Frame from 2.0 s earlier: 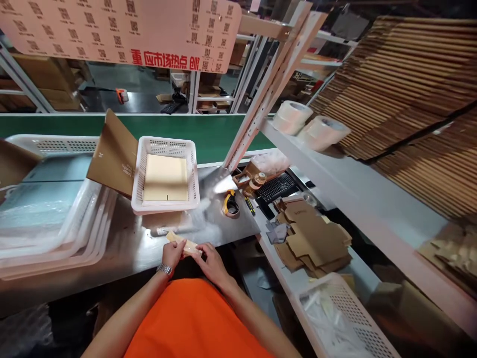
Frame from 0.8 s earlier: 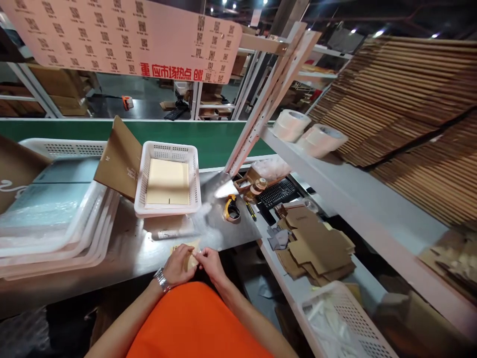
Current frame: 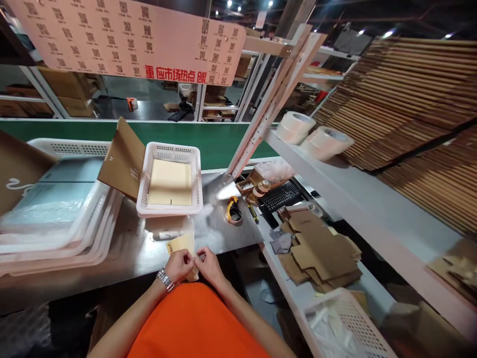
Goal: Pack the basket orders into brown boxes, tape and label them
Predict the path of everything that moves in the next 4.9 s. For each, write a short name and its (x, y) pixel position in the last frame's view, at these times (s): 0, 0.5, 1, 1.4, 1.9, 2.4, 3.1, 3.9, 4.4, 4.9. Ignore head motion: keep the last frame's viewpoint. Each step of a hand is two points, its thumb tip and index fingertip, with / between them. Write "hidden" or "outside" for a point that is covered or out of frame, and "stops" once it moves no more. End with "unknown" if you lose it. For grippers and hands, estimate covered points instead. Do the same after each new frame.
small yellow Sbeauty envelope: (183, 249) (180, 246) (162, 231) (139, 240) stops
large yellow padded mailer: (171, 184) (171, 184) (171, 184) (171, 184) (168, 184) (186, 165) (210, 233) (203, 235) stops
white face mask packet: hidden hidden hidden hidden hidden (174, 179) (174, 179) (174, 180) (189, 181) (173, 210)
left hand: (192, 260)/(190, 263) (184, 256)/(188, 252) (173, 246)/(177, 252) (168, 252)/(172, 253) (167, 256)/(170, 251) (155, 262)/(161, 248) (156, 267)/(156, 248) (151, 273)/(149, 261) (171, 238)/(170, 228) (167, 218)/(164, 215)
right hand: (195, 258)/(198, 257) (195, 249)/(197, 250) (196, 242)/(196, 243) (179, 206)/(176, 196) (182, 206)/(179, 194) (203, 173)/(198, 172) (225, 230)/(219, 222) (182, 193)/(184, 185) (198, 177)/(201, 176) (187, 214)/(187, 217)

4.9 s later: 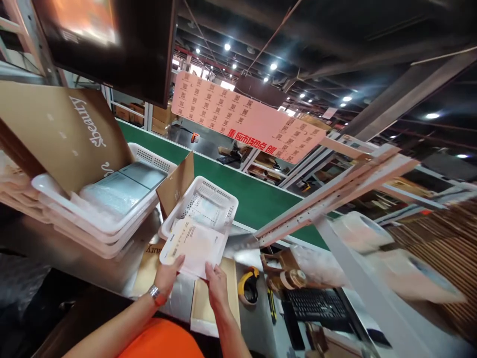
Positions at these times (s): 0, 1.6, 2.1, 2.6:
white face mask packet: (194, 248) (161, 283) (157, 282) (167, 289)
left hand: (186, 253)/(182, 247) (156, 274)/(160, 266) (151, 272)/(153, 265) (168, 278)/(167, 270)
right hand: (206, 262)/(202, 263) (187, 267)/(187, 268) (193, 234)/(195, 237) (178, 277)/(184, 264)

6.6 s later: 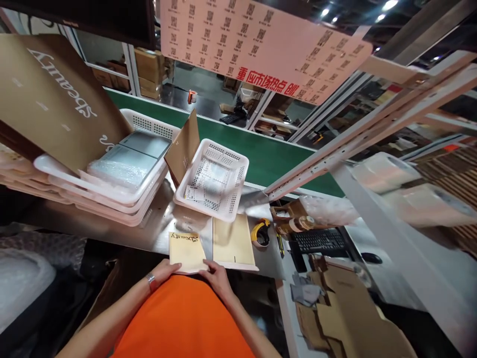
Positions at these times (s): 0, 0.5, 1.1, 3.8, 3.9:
small yellow Sbeauty envelope: (186, 252) (190, 247) (198, 254) hidden hidden
large yellow padded mailer: (233, 242) (233, 242) (233, 242) (183, 247) (179, 243)
left hand: (185, 261)/(185, 266) (177, 245)/(174, 242) (196, 250)/(199, 254) (178, 244)/(173, 232) (176, 239)/(170, 227)
right hand: (200, 269)/(201, 260) (210, 249)/(207, 253) (201, 252)/(197, 250) unknown

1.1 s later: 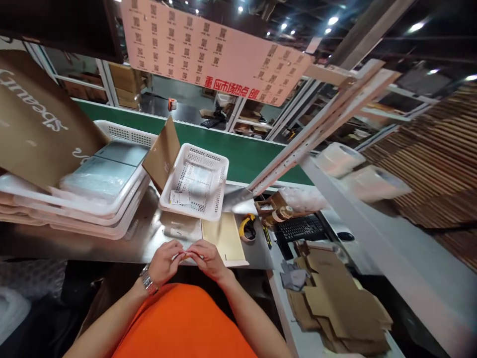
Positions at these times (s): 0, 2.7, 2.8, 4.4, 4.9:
large yellow padded mailer: (224, 240) (174, 253) (170, 250) (162, 238) (166, 244)
left hand: (183, 251)/(187, 255) (169, 250)/(163, 239) (166, 246)/(159, 235) (178, 249)/(178, 233) (181, 257)/(182, 235)

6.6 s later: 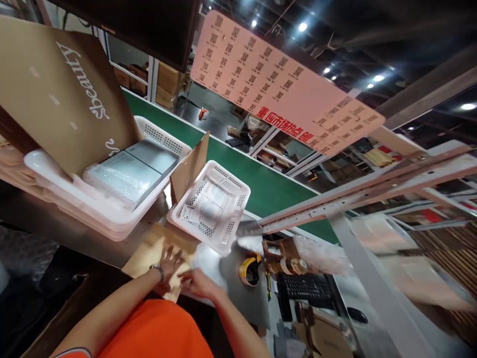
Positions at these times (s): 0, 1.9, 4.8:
white shipping label: (190, 215) (194, 288) (171, 264)
left hand: (170, 293)/(185, 261) (197, 308)/(193, 304) (166, 283)/(173, 266)
right hand: (185, 271)/(182, 266) (198, 322)/(193, 316) (180, 262)/(180, 264)

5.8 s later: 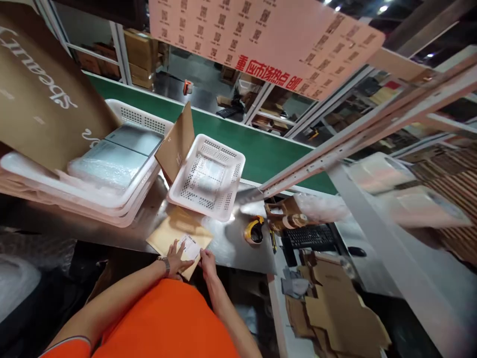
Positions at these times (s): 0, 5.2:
large yellow padded mailer: (179, 240) (232, 151)
small flattened brown box: (176, 143) (181, 151)
left hand: (184, 289)/(191, 261) (177, 180)/(175, 188)
right hand: (200, 248)/(199, 252) (208, 293)/(206, 289)

